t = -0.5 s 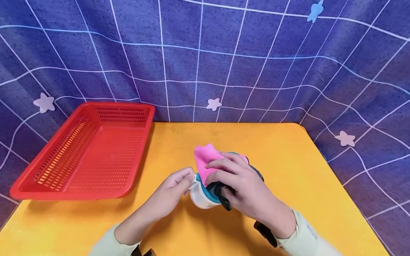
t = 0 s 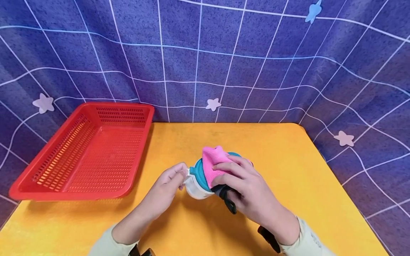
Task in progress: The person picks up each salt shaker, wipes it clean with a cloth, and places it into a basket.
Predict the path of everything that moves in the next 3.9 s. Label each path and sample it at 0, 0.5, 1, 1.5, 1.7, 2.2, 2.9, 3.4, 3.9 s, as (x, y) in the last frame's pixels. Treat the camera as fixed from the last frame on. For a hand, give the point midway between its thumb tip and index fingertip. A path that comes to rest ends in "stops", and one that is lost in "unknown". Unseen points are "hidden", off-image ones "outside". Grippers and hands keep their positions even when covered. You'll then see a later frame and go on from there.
clear salt shaker with teal lid and white handle: (197, 181) (209, 186) (196, 194) (197, 171) (199, 168) (201, 164) (180, 153) (136, 131) (117, 117)
pink and black cloth: (217, 171) (222, 165) (210, 175) (220, 174) (226, 170) (228, 174) (224, 180) (233, 178) (236, 177)
left hand: (183, 176) (187, 183) (185, 179) (175, 172) (173, 171) (167, 167) (142, 154) (96, 134) (89, 119)
right hand: (218, 184) (216, 173) (209, 190) (219, 189) (222, 182) (221, 166) (221, 173) (233, 172) (235, 170)

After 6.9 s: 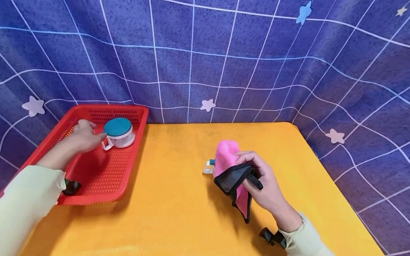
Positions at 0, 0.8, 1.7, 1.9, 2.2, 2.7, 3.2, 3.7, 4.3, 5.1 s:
clear salt shaker with teal lid and white handle: (210, 166) (210, 166) (210, 166) (210, 166) (210, 166) (225, 168) (223, 168) (212, 167) (205, 152) (212, 159)
pink and black cloth: (233, 176) (239, 172) (245, 170) (245, 170) (246, 170) (249, 170) (250, 170) (253, 166) (251, 159) (237, 164)
right hand: (233, 170) (240, 166) (247, 163) (247, 163) (248, 163) (251, 163) (252, 163) (252, 165) (247, 164) (229, 167)

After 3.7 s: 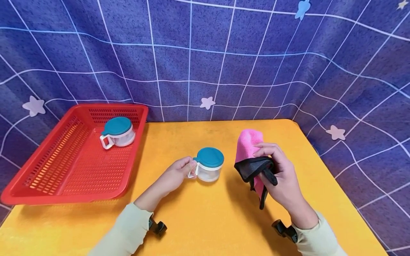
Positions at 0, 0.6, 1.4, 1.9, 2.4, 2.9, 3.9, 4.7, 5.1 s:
clear salt shaker with teal lid and white handle: (209, 164) (198, 147) (202, 154) (197, 150) (197, 158) (201, 160) (200, 158) (205, 153) (209, 152)
pink and black cloth: (252, 164) (250, 157) (236, 161) (228, 163) (230, 170) (235, 162) (231, 171) (230, 159) (231, 164)
left hand: (191, 167) (179, 153) (180, 160) (172, 157) (172, 165) (176, 166) (175, 163) (174, 158) (180, 156)
right hand: (251, 162) (246, 162) (228, 165) (223, 172) (222, 167) (230, 162) (224, 164) stops

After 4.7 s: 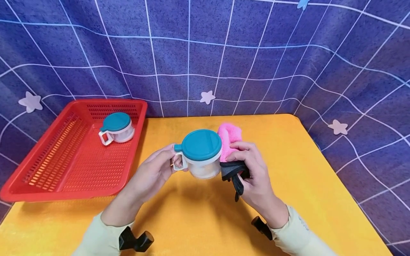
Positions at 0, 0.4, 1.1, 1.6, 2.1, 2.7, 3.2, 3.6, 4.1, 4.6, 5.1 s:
clear salt shaker with teal lid and white handle: (202, 153) (203, 152) (202, 152) (197, 147) (201, 149) (197, 142) (200, 147) (195, 144) (197, 145) (195, 146) (196, 141)
pink and black cloth: (231, 155) (231, 161) (230, 152) (225, 157) (227, 148) (220, 157) (223, 142) (216, 152) (219, 150) (219, 147) (217, 154)
left hand: (173, 155) (179, 153) (176, 151) (174, 147) (176, 152) (172, 145) (184, 151) (178, 148) (183, 150) (185, 150) (185, 147)
right hand: (223, 163) (223, 162) (225, 162) (221, 165) (221, 156) (214, 167) (215, 152) (205, 163) (207, 160) (202, 161) (201, 166)

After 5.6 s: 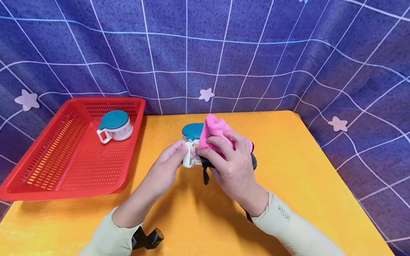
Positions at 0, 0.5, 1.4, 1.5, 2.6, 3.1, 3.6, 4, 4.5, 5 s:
clear salt shaker with teal lid and white handle: (192, 143) (194, 142) (200, 152) (200, 154) (202, 164) (207, 173) (208, 178) (210, 186) (210, 188) (213, 194)
pink and black cloth: (215, 141) (214, 155) (231, 166) (230, 171) (237, 166) (239, 166) (236, 161) (227, 160) (229, 161) (225, 162)
left hand: (188, 148) (185, 146) (168, 158) (167, 158) (171, 166) (177, 171) (178, 174) (179, 178) (184, 179) (190, 184)
right hand: (199, 154) (203, 167) (222, 158) (221, 161) (223, 158) (225, 157) (226, 158) (218, 159) (224, 162) (221, 166)

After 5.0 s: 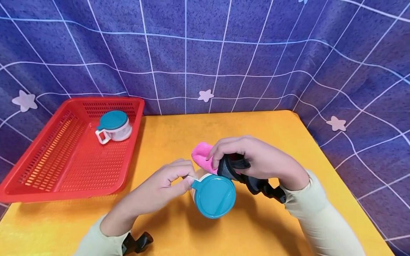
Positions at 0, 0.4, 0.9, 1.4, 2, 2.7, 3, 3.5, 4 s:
clear salt shaker with teal lid and white handle: (213, 195) (213, 201) (215, 199) (217, 201) (210, 177) (192, 140) (195, 142) (196, 145) (205, 155)
pink and black cloth: (225, 164) (224, 167) (226, 167) (217, 166) (224, 149) (223, 150) (228, 143) (227, 142) (230, 140)
left hand: (190, 185) (185, 187) (190, 186) (195, 191) (182, 171) (164, 145) (167, 148) (168, 150) (177, 155)
right hand: (221, 167) (215, 169) (224, 171) (206, 170) (219, 152) (224, 144) (228, 134) (221, 132) (224, 134)

